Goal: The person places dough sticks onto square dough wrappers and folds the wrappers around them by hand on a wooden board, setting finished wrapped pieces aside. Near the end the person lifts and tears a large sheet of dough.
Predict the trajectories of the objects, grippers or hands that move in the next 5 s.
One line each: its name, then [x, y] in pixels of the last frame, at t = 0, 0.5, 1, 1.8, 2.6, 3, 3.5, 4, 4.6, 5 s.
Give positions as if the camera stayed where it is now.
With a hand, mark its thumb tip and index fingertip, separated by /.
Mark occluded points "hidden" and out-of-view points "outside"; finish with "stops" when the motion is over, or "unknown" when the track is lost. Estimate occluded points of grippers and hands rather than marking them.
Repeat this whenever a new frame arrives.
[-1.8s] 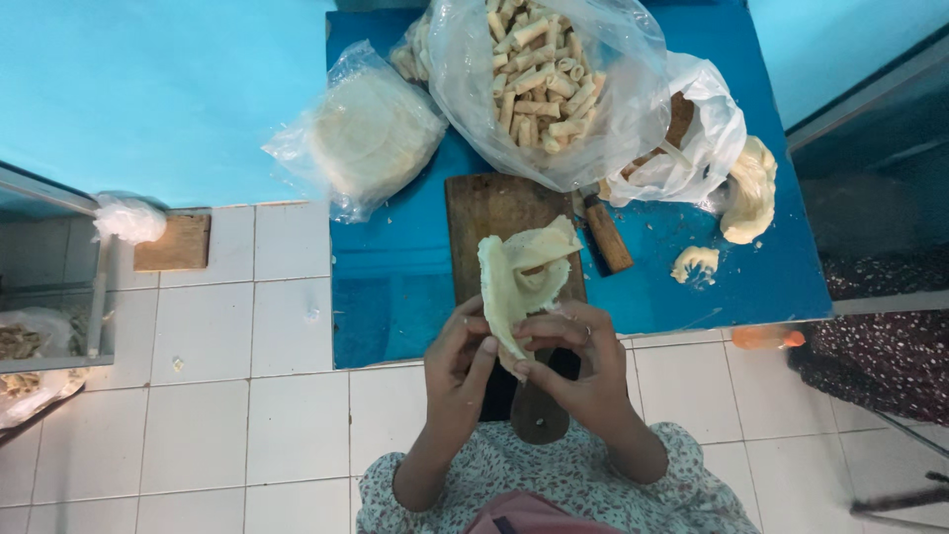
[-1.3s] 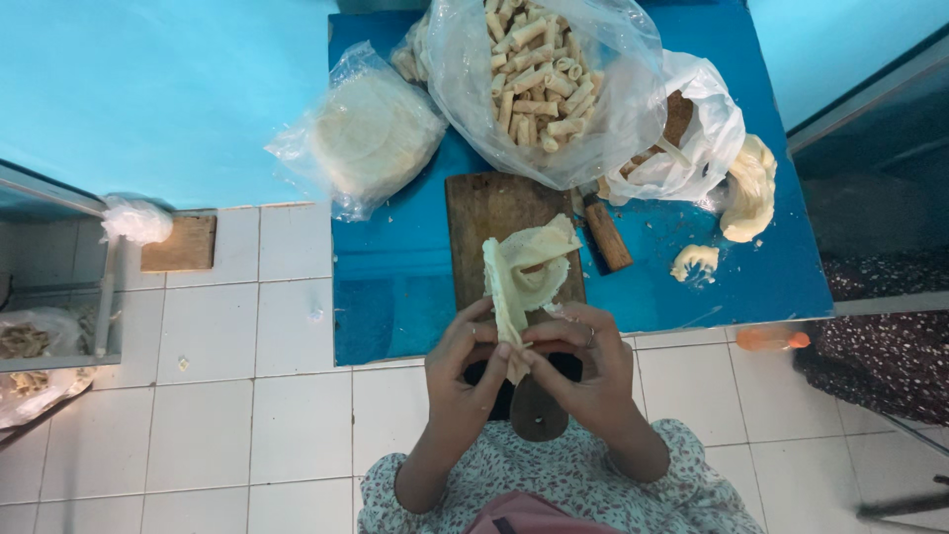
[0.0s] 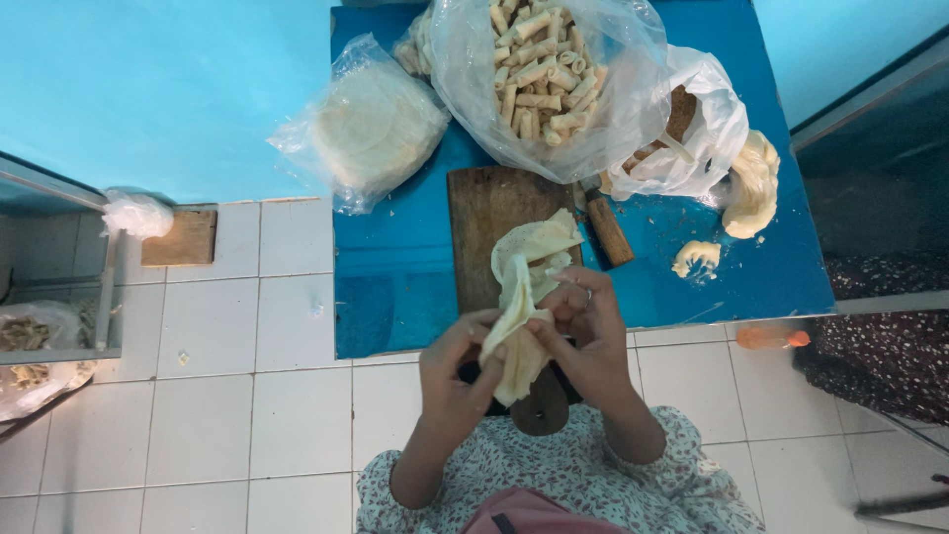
stack of round dough wrappers: [509, 323] [442, 336] [361, 341] [484, 303] [496, 303] [500, 304] [504, 299] [550, 288] [519, 310] [440, 328]
thin round dough wrapper: [528, 344] [535, 327] [673, 278] [537, 259] stops
left hand: [503, 347]/[499, 339] [392, 334]/[396, 315] [315, 350]/[320, 309] [480, 334]/[483, 331] [512, 349]/[499, 346] [511, 349]/[511, 341] [517, 347]/[517, 339] [545, 320]/[547, 312] [500, 332]/[502, 334] [388, 358]/[401, 346]
right hand: [530, 325]/[558, 274] [574, 296]/[600, 257] [667, 254]/[715, 235] [503, 350]/[519, 297] [518, 356]/[538, 296] [525, 346]/[551, 289] [531, 340]/[557, 283] [570, 307]/[596, 260] [541, 308]/[569, 256] [556, 312]/[579, 269]

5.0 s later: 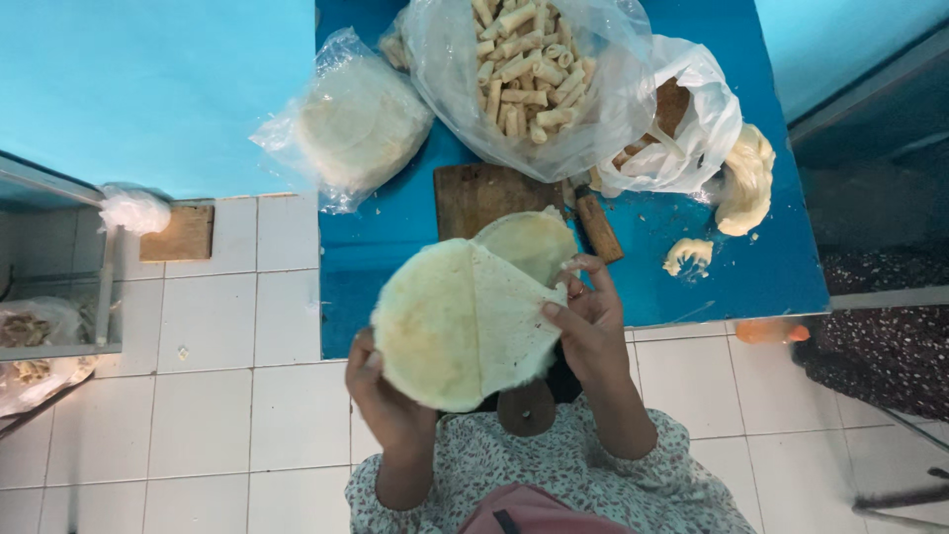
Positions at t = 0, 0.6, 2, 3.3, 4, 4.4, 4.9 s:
stack of round dough wrappers: [429, 326] [322, 367] [510, 305] [507, 308] [510, 312] [513, 314] [498, 315]
thin round dough wrapper: [517, 319] [664, 259] [517, 255] stops
left hand: [375, 357]/[389, 345] [271, 386]/[286, 347] [498, 326]/[498, 318] [502, 311]/[502, 309] [505, 320]/[504, 312] [506, 331]/[502, 324] [499, 318]/[492, 311]
right hand: [546, 310]/[569, 266] [648, 268]/[697, 247] [520, 323]/[541, 281] [537, 314]/[560, 278] [539, 313]/[561, 276] [536, 312]/[563, 273] [522, 318]/[548, 278]

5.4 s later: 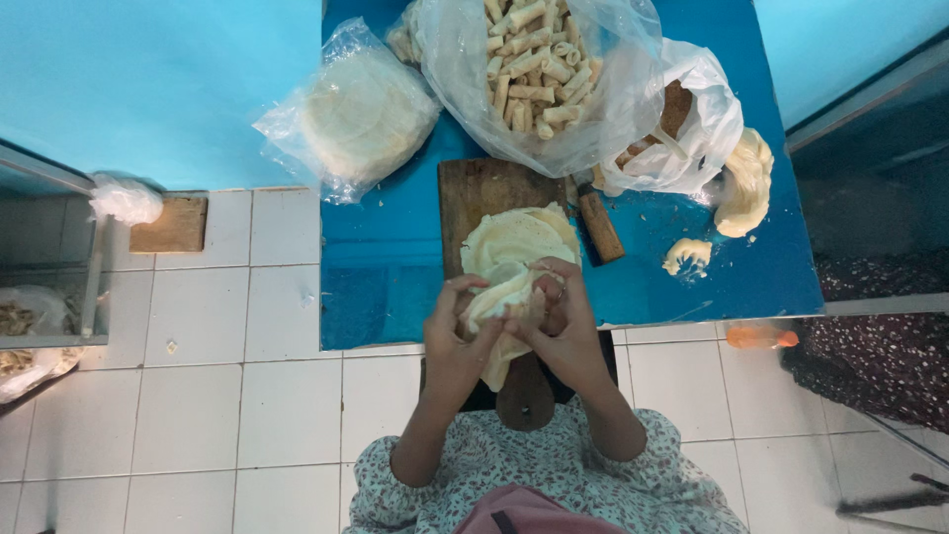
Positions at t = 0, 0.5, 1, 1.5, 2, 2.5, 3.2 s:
stack of round dough wrappers: [498, 314] [468, 322] [511, 369] [507, 367] [480, 360] [436, 351] [426, 330]
thin round dough wrapper: hidden [520, 316] [534, 357] [525, 359] [546, 340] [565, 319] [516, 257]
left hand: [495, 316]/[484, 296] [428, 321]/[442, 324] [502, 371]/[497, 335] [507, 350]/[509, 348] [459, 348]/[464, 318] [374, 361]/[386, 311] [384, 336]/[388, 304]
right hand: [508, 324]/[537, 266] [537, 314]/[563, 262] [513, 343]/[534, 276] [506, 368]/[513, 282] [554, 311]/[569, 266] [620, 276]/[633, 255] [498, 298]/[496, 244]

